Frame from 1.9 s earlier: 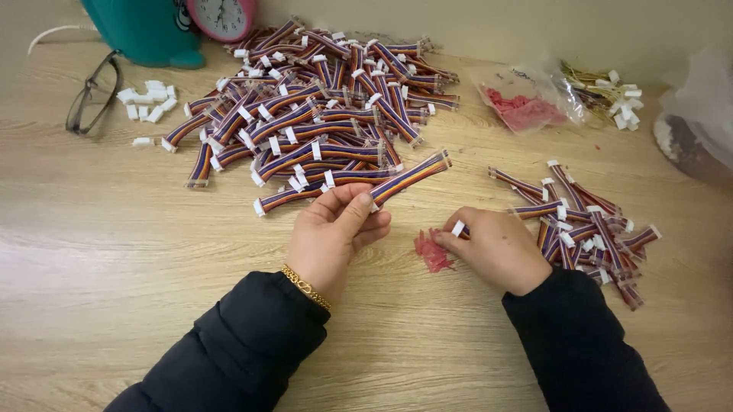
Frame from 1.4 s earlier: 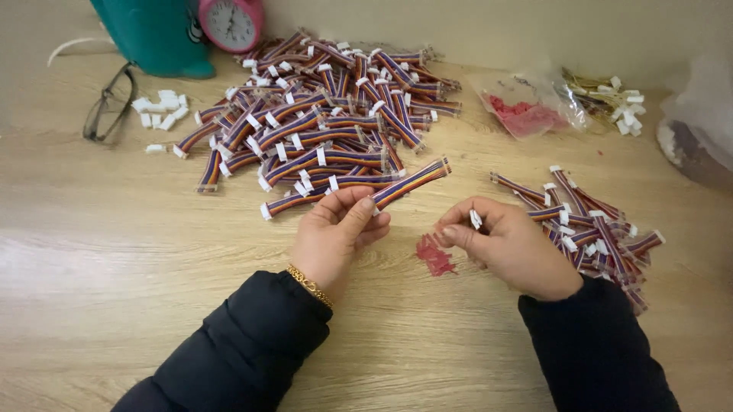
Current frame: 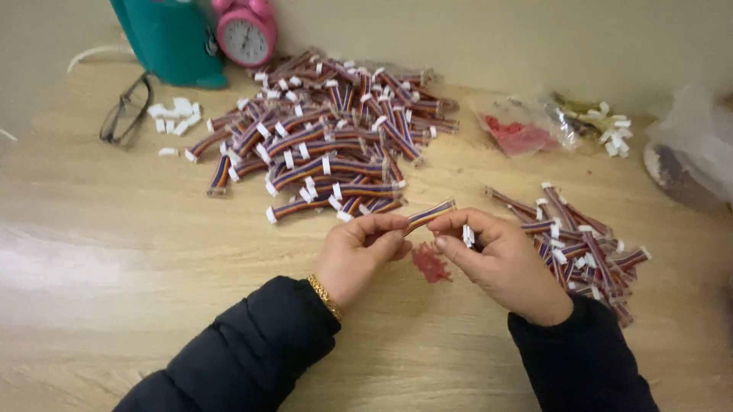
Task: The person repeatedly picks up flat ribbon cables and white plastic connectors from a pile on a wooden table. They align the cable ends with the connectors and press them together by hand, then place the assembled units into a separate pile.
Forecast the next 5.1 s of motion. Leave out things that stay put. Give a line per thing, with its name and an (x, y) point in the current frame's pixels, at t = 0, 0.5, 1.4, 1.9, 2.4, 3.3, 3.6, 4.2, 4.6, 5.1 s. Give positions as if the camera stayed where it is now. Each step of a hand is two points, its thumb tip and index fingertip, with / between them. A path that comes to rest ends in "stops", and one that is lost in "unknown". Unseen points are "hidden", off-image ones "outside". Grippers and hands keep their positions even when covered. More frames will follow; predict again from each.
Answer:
striped ribbon cable with white connector: (427, 216) (436, 232) (444, 213) (444, 215) (440, 233) (423, 251) (434, 235) (432, 232) (420, 244) (444, 245)
striped ribbon cable with thick white connector: (472, 239) (462, 251) (456, 249) (451, 255) (452, 258) (444, 265) (470, 250) (441, 250) (432, 249) (432, 255)
small red plastic clip: (436, 235) (431, 232) (419, 228) (416, 231) (426, 237) (411, 250) (399, 235) (399, 231) hidden hidden
left hand: (401, 234)/(406, 223) (427, 242)/(426, 241) (410, 233)/(413, 243) (408, 240)/(411, 243) (405, 243)/(400, 213) (405, 249)/(406, 232) (393, 237)/(397, 224) (392, 232)/(398, 219) (403, 241)/(410, 232) (419, 253)/(428, 246)
right hand: (436, 240)/(428, 221) (434, 255)/(427, 221) (418, 243)/(421, 221) (418, 244)/(417, 221) (427, 239)/(427, 225) (415, 257)/(405, 236) (427, 283)/(439, 213) (434, 264)/(420, 219) (428, 255)/(440, 269) (432, 256)/(438, 266)

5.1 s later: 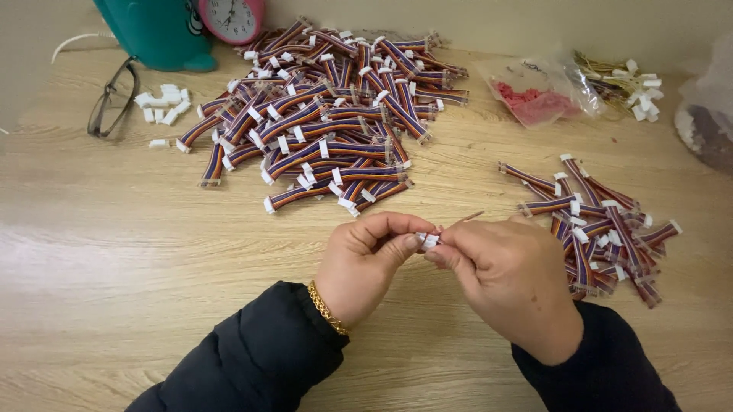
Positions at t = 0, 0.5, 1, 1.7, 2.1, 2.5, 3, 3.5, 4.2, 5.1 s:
striped ribbon cable with white connector: (449, 229) (424, 234) (445, 231) (365, 147) (309, 149) (346, 171) stops
striped ribbon cable with thick white connector: (435, 241) (430, 238) (431, 245) (523, 173) (524, 172) (547, 162) (519, 173) (462, 220) (458, 217) (462, 221)
striped ribbon cable with white connector: hidden hidden hidden hidden hidden (484, 174) (439, 195) (416, 178) (418, 184) (426, 210)
left hand: (422, 239)/(432, 231) (410, 233)/(419, 220) (416, 240)/(425, 229) (336, 160)/(334, 145) (317, 154)/(292, 119) (405, 213)/(402, 182) (403, 211)/(406, 203) (373, 189)/(371, 181) (374, 190)/(373, 183) (414, 223)/(417, 226)
right hand: (436, 243)/(442, 253) (428, 244)/(444, 260) (428, 250)/(444, 262) (487, 181)/(499, 154) (520, 177)/(519, 175) (493, 163)/(496, 164) (473, 172)/(473, 180) (447, 233)/(451, 220) (447, 230)/(452, 219) (429, 234)/(424, 226)

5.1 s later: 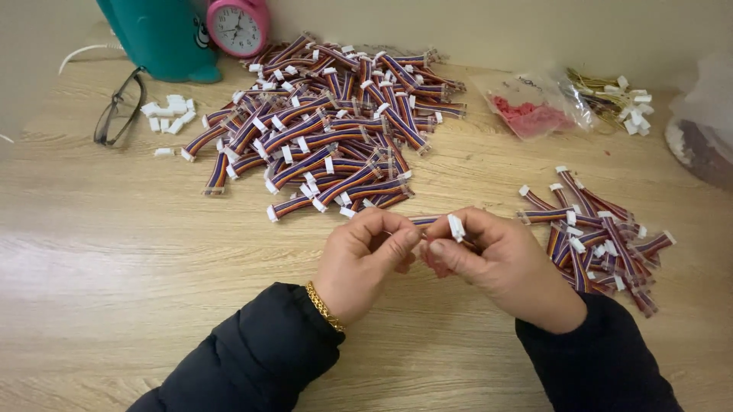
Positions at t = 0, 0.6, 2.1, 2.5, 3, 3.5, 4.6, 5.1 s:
striped ribbon cable with thick white connector: (463, 233) (468, 224) (456, 248) (448, 249) (448, 263) (442, 260) (437, 260) (437, 249)
striped ribbon cable with white connector: (427, 222) (428, 224) (443, 231) (434, 234) (432, 243) (424, 242) (450, 240) (420, 243)
left hand: (416, 235)/(419, 238) (418, 237)/(421, 237) (410, 239)/(409, 219) (406, 236)/(411, 223) (412, 244)/(406, 221) (408, 241)/(411, 223) (428, 259)/(431, 250) (406, 246)/(412, 232)
right hand: (430, 246)/(425, 238) (433, 228)/(432, 217) (426, 251)/(433, 220) (434, 248)/(428, 225) (440, 258)/(423, 233) (441, 260)/(414, 226) (440, 254)/(452, 272) (436, 250)/(447, 268)

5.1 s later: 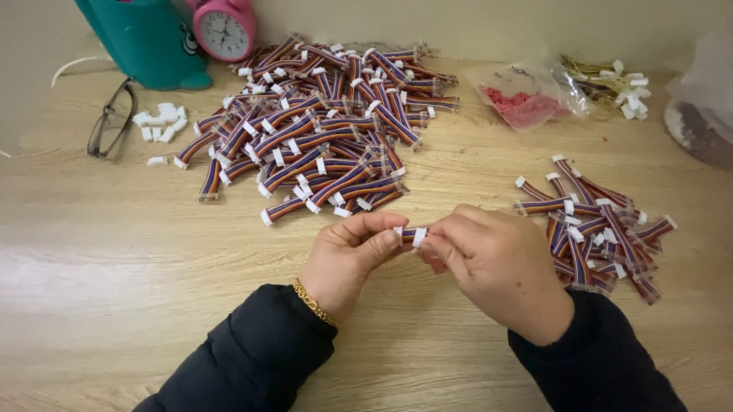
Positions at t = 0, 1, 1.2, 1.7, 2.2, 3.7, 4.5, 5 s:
striped ribbon cable with thick white connector: (426, 238) (535, 196) (561, 156) (489, 179) (493, 179) (449, 213) (457, 208) (466, 200)
striped ribbon cable with white connector: (415, 235) (332, 188) stops
striped ribbon cable with white connector: hidden hidden (534, 152) (438, 196) (430, 203) (404, 194) (401, 189) (401, 188)
left hand: (397, 237)/(403, 223) (314, 170)/(285, 137) (354, 195)/(345, 157) (398, 226)/(402, 216) (382, 213)/(390, 198) (363, 200)/(366, 191) stops
right hand: (425, 238)/(437, 257) (529, 204)/(538, 200) (525, 160)/(535, 161) (456, 191)/(463, 192) (461, 199)/(451, 186) (435, 224)/(440, 213) (439, 218)/(442, 215) (442, 218)/(433, 208)

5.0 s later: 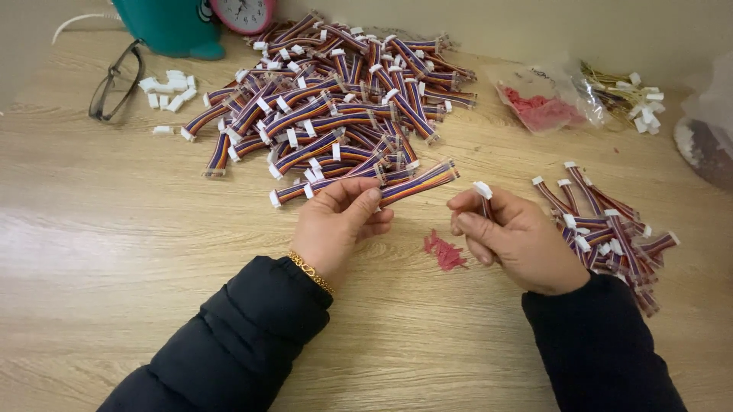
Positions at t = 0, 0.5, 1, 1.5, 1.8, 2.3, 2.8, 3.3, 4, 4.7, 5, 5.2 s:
striped ribbon cable with thick white connector: (486, 201) (472, 238) (445, 243) (456, 235) (451, 240) (451, 237) (446, 243) (446, 236) (439, 245) (430, 243) (516, 188) (557, 190)
striped ribbon cable with white connector: (418, 184) (426, 212) (432, 226) (429, 228) (435, 231) (434, 228) (444, 229) (429, 231) (435, 237) (416, 241) (383, 161) (335, 122)
small red plastic clip: (455, 212) (444, 217) (434, 222) (422, 228) (420, 234) (418, 229) hidden hidden hidden hidden hidden hidden
left hand: (375, 193)/(378, 186) (401, 213)/(406, 199) (416, 231)/(407, 203) (413, 231)/(407, 200) (415, 235)/(410, 203) (410, 228)/(410, 213) (412, 232)/(409, 221) (409, 230)/(412, 220) (424, 250)/(428, 237) (416, 241)/(415, 235) (359, 175)/(360, 170) (307, 148)/(297, 128)
right hand: (459, 218)/(450, 207) (445, 243)/(435, 226) (448, 255)/(432, 208) (425, 246)/(425, 213) (448, 255)/(420, 225) (442, 253)/(420, 216) (452, 253)/(419, 224) (450, 237)/(449, 257) (442, 248)/(446, 256) (427, 249)/(445, 257) (487, 205)/(502, 193) (535, 196)/(557, 201)

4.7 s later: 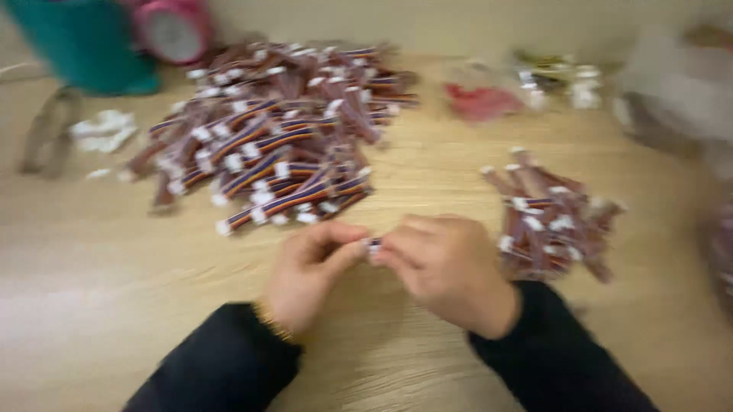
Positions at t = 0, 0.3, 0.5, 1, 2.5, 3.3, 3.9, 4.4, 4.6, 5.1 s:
striped ribbon cable with thick white connector: (377, 245) (460, 178) (505, 173) (516, 150) (398, 238) (437, 194) (421, 205) (398, 231) stops
striped ribbon cable with white connector: (369, 244) (326, 170) (273, 138) (275, 170) stops
striped ribbon cable with white connector: hidden hidden hidden (489, 153) (359, 186) (363, 193) (376, 205) (375, 228) stops
small red plastic clip: hidden hidden hidden hidden hidden hidden (395, 222) (375, 227) (367, 230) (369, 233)
left hand: (368, 244)/(367, 238) (301, 188)/(302, 182) (246, 168)/(234, 150) (336, 210)/(334, 181) (315, 199)/(321, 196) (323, 202)/(327, 198) (341, 212)/(344, 207) (371, 232)/(371, 223) (368, 229)/(371, 224) (364, 226)/(372, 228)
right hand: (374, 251)/(393, 256) (434, 198)/(448, 184) (486, 182)/(507, 184) (494, 151)/(484, 156) (386, 249)/(385, 239) (412, 204)/(408, 211) (391, 235)/(390, 212) (385, 236)/(372, 214) (383, 234)/(373, 213) (376, 238)/(367, 218)

